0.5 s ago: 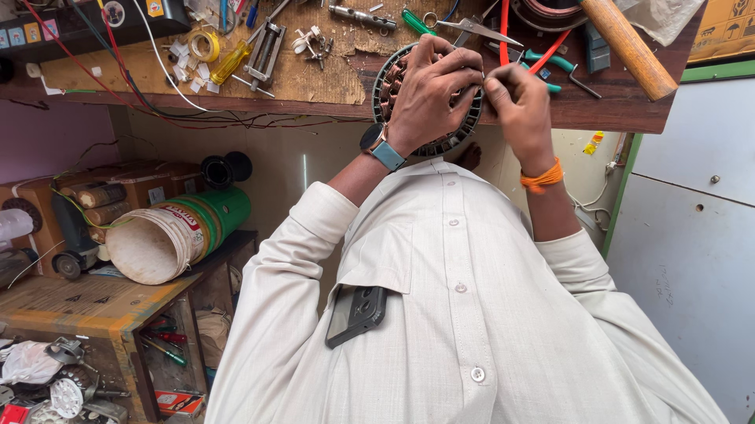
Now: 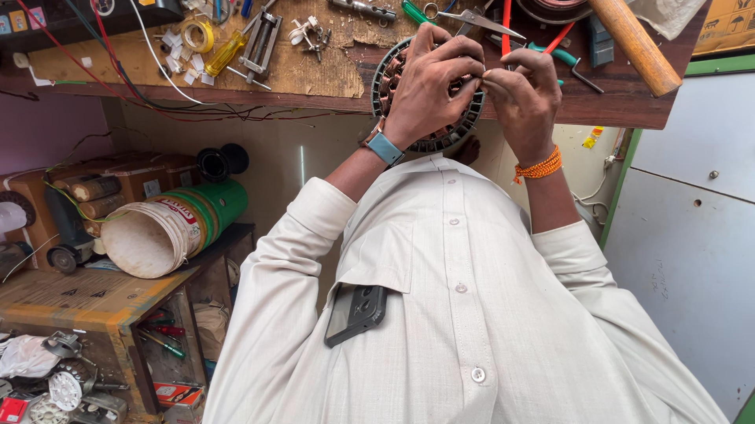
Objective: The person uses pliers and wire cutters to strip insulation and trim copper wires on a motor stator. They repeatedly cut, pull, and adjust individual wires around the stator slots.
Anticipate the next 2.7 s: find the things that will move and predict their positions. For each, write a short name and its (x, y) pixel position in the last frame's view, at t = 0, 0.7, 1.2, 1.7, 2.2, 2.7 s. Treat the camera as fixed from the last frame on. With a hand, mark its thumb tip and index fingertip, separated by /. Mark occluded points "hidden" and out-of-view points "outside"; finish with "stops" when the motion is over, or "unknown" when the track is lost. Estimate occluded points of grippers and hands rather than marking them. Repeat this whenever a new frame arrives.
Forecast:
right hand: (482, 78)/(491, 72) (483, 79)/(494, 72) (505, 66)/(498, 60) (496, 71)/(493, 82) (486, 76)/(496, 70) (494, 72)/(490, 66)

